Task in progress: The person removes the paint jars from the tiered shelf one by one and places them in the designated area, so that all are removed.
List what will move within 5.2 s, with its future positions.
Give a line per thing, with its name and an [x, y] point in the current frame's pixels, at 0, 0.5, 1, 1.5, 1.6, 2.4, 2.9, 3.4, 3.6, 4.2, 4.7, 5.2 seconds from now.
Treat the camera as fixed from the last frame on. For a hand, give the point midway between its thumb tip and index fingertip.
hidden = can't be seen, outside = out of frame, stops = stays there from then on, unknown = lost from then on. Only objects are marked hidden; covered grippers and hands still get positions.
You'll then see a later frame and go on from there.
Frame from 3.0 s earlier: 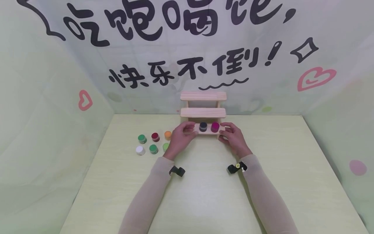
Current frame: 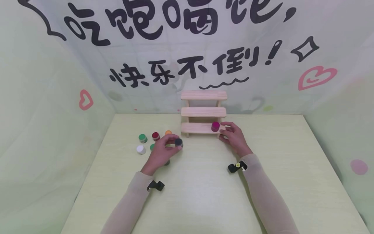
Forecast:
black paint jar: [179, 143] [170, 147] [161, 150] [155, 153] [154, 154] [152, 160] stops
left hand: [180, 143] [171, 148] [162, 151] [156, 154] [156, 155] [152, 161] [153, 159] [153, 156] [155, 153] [164, 146] [174, 142] [186, 137]

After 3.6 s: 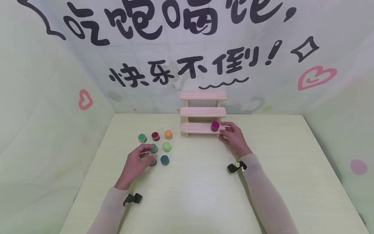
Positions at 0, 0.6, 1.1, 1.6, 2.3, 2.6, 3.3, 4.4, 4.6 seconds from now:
left hand: [155, 153] [164, 146] [173, 142] [186, 137] [200, 129] [207, 127] [218, 124] [216, 129] [214, 131]

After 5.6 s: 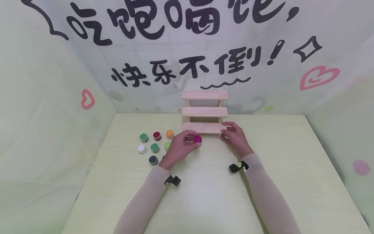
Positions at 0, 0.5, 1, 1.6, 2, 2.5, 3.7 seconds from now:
magenta paint jar: [198, 140] [188, 143] [175, 147] [160, 149] [153, 151] [145, 153] [138, 161]
left hand: [201, 140] [190, 143] [177, 147] [162, 148] [154, 150] [147, 153] [139, 160]

